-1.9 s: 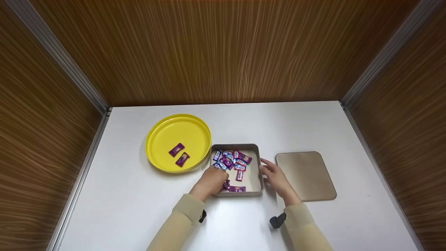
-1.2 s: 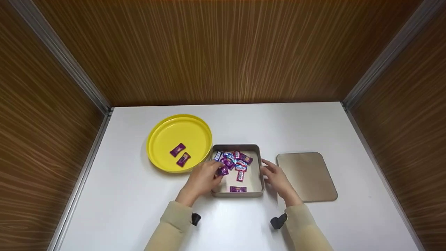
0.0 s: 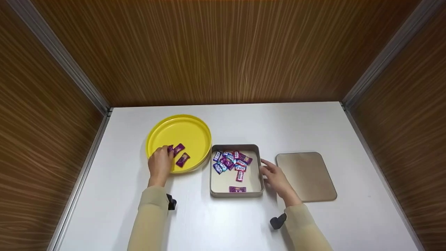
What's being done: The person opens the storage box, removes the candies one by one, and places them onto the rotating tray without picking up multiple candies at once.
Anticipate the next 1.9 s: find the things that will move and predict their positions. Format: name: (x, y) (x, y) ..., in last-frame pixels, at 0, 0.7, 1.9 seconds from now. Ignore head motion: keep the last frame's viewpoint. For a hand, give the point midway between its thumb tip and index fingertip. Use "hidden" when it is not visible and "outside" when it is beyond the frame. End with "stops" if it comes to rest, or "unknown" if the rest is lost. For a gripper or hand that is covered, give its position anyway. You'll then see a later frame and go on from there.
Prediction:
left hand: (175, 148) (174, 151) (221, 154)

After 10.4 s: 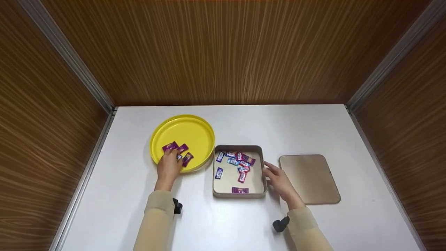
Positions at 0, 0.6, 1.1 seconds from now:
left hand: (184, 153) (194, 152) (224, 160)

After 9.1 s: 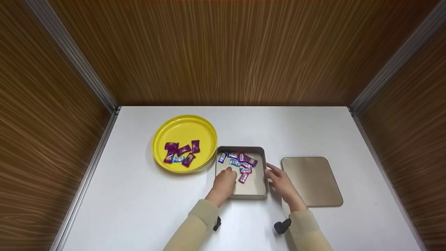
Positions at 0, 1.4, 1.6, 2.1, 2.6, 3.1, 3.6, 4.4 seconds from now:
dark blue and white wrapped candy: hidden (236, 181) (238, 178) (231, 171) (210, 158) (190, 152) (187, 152) hidden
left hand: (236, 178) (238, 180) (239, 180) (235, 167) (215, 156) (195, 151) (191, 149) (207, 146)

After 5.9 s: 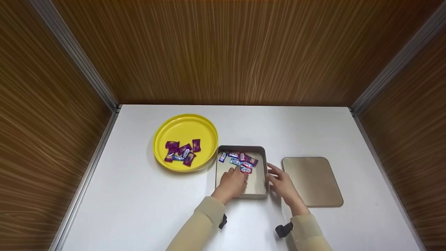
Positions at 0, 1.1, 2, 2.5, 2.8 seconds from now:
red and white wrapped candy: hidden hidden (210, 154) (198, 152) (199, 154)
left hand: (249, 179) (241, 176) (214, 153) (201, 153) (200, 153)

